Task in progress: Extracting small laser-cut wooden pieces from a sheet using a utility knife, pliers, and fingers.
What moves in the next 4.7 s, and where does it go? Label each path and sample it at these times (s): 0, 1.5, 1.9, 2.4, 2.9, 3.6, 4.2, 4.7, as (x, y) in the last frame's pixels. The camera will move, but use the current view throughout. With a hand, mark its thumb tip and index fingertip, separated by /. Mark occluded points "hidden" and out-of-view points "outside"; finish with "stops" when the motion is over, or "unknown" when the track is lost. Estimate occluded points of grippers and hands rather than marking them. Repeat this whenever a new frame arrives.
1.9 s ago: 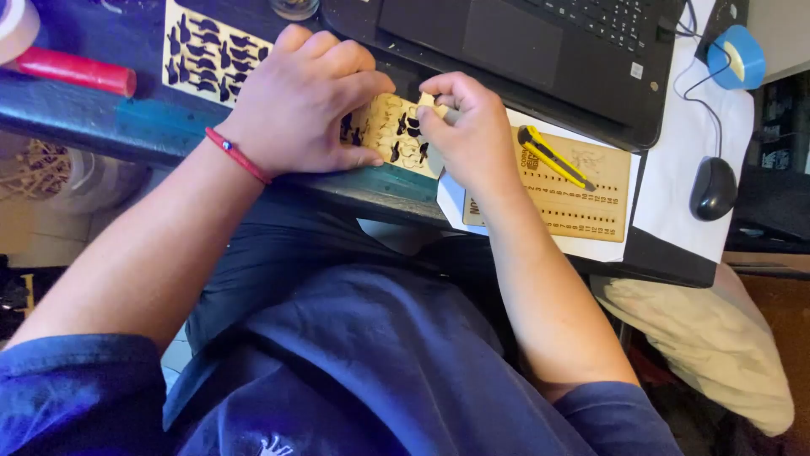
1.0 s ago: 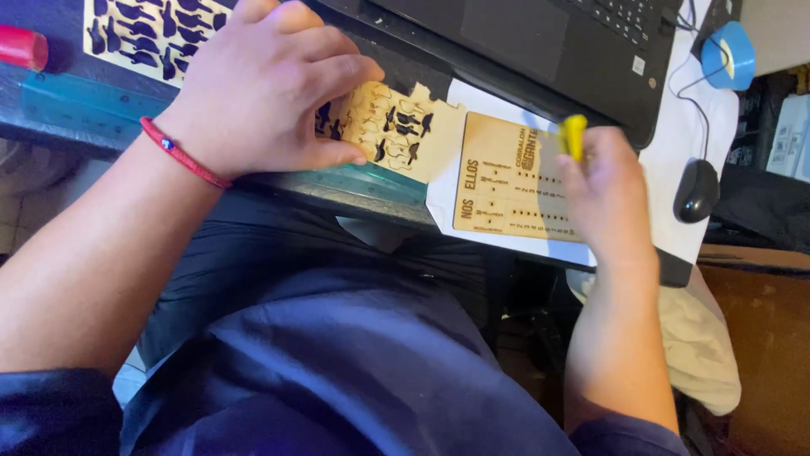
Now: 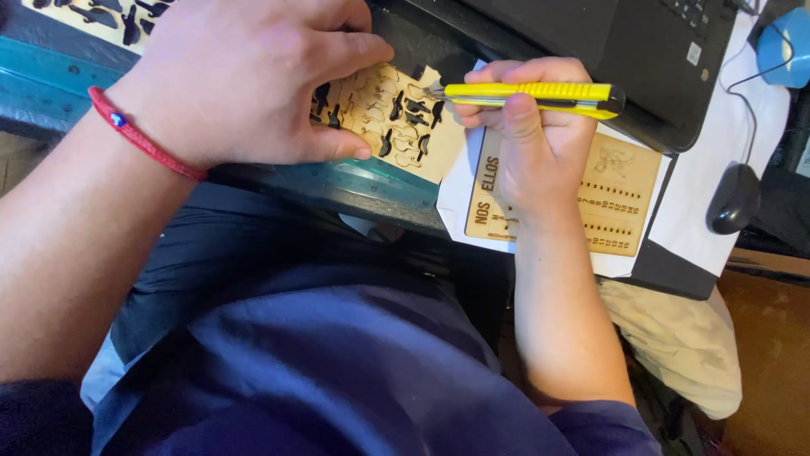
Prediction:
yellow utility knife: (532, 98) (531, 99) (526, 100) (526, 99) (523, 101) (525, 107) (535, 118) (520, 133)
right hand: (515, 97)/(512, 77) (518, 96)/(513, 80) (512, 96)/(510, 79) (520, 98)/(514, 80) (515, 101)/(514, 83) (512, 109)/(513, 90) (515, 114)/(515, 98) (503, 132)/(500, 115)

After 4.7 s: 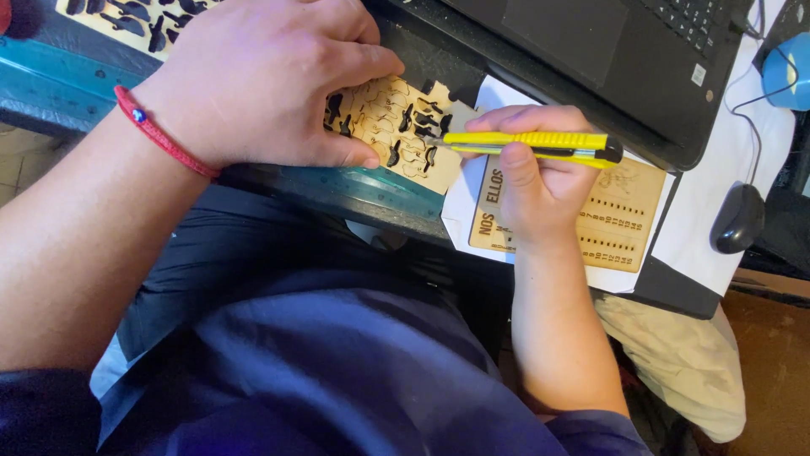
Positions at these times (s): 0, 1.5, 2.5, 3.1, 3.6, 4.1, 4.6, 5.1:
yellow utility knife: (529, 144) (525, 168) (529, 168) (523, 173) (515, 186) (549, 175) (542, 154) (503, 142)
left hand: (371, 162)/(395, 68) (379, 179)/(393, 68) (376, 177)/(389, 71) (375, 180)/(382, 76) (369, 165)/(383, 75) (381, 169)/(384, 70) (377, 179)/(406, 41) (370, 149)/(388, 55)
right hand: (511, 143)/(508, 127) (500, 164)/(503, 150) (516, 166)/(509, 153) (502, 174)/(500, 157) (486, 187)/(483, 170) (538, 173)/(540, 154) (523, 155)/(539, 134) (506, 143)/(480, 124)

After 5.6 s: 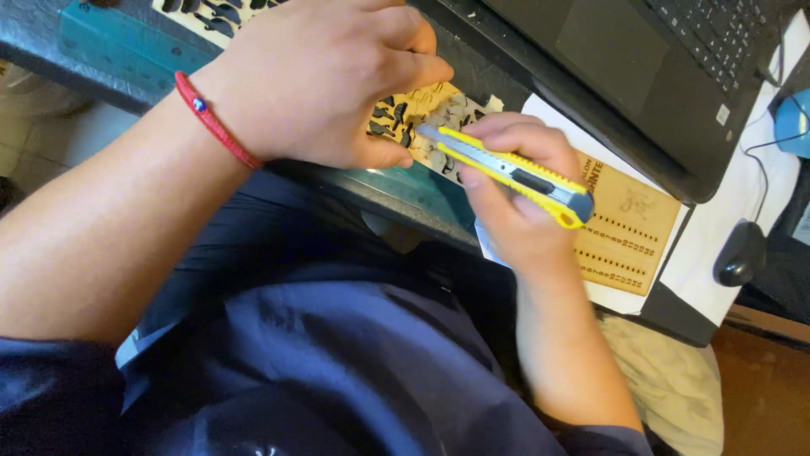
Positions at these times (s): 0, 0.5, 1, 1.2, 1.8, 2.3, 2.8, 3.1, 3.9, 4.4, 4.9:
yellow utility knife: (510, 171) (506, 187) (515, 194) (506, 197) (501, 186) (506, 185) (510, 190) (508, 188) (560, 166) (525, 177) (522, 181)
left hand: (403, 157)/(432, 82) (398, 150)/(448, 82) (467, 81)/(413, 70) (475, 74)/(419, 72) (480, 70)/(426, 58) (479, 73)/(441, 52) (469, 73)/(454, 52) (467, 72)/(454, 50) (480, 87)/(418, 70) (473, 95)/(413, 73) unknown
right hand: (466, 162)/(492, 147) (469, 174)/(491, 159) (475, 177)/(505, 160) (467, 177)/(497, 164) (461, 170)/(491, 154) (464, 170)/(493, 153) (466, 176)/(498, 159) (469, 174)/(500, 156) (526, 155)/(541, 135) (492, 171)/(485, 156) (489, 175)/(482, 159)

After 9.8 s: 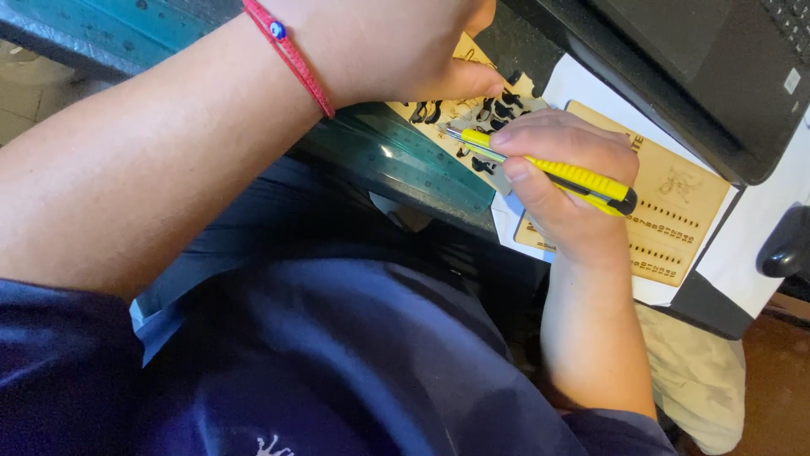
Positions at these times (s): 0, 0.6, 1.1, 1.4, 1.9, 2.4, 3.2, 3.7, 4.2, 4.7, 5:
yellow utility knife: (547, 168) (548, 169) (578, 174) (556, 171) stops
right hand: (507, 157)/(499, 146) (512, 157)/(501, 145) (539, 168)/(526, 149) (514, 166)/(506, 149) (515, 164)/(507, 147) (521, 167)/(513, 151) (510, 170)/(505, 154) (512, 169)/(502, 156) (514, 170)/(505, 158) (519, 168)/(509, 151) (520, 167)/(511, 151)

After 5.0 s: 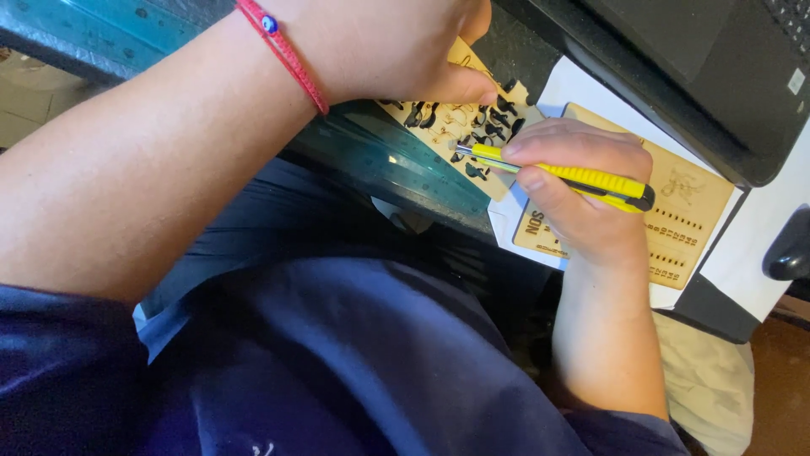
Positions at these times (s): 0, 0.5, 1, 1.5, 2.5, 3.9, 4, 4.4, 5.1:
yellow utility knife: (559, 175) (587, 168) (560, 184) (570, 185) (541, 176) (566, 171) (565, 171) (558, 163) (544, 162)
left hand: (486, 99)/(448, 41) (491, 91)/(420, 51) (493, 84)/(442, 35) (496, 81)/(435, 40) (498, 77)/(436, 35) (494, 78)/(425, 47) (493, 78)/(424, 45) (494, 72)/(425, 35) (492, 73)/(422, 37)
right hand: (518, 168)/(510, 153) (558, 167)/(540, 141) (526, 172)/(512, 155) (532, 171)/(521, 154) (504, 165)/(493, 148) (530, 153)/(517, 138) (527, 154)/(516, 140) (520, 154)/(511, 134) (503, 150)/(493, 131)

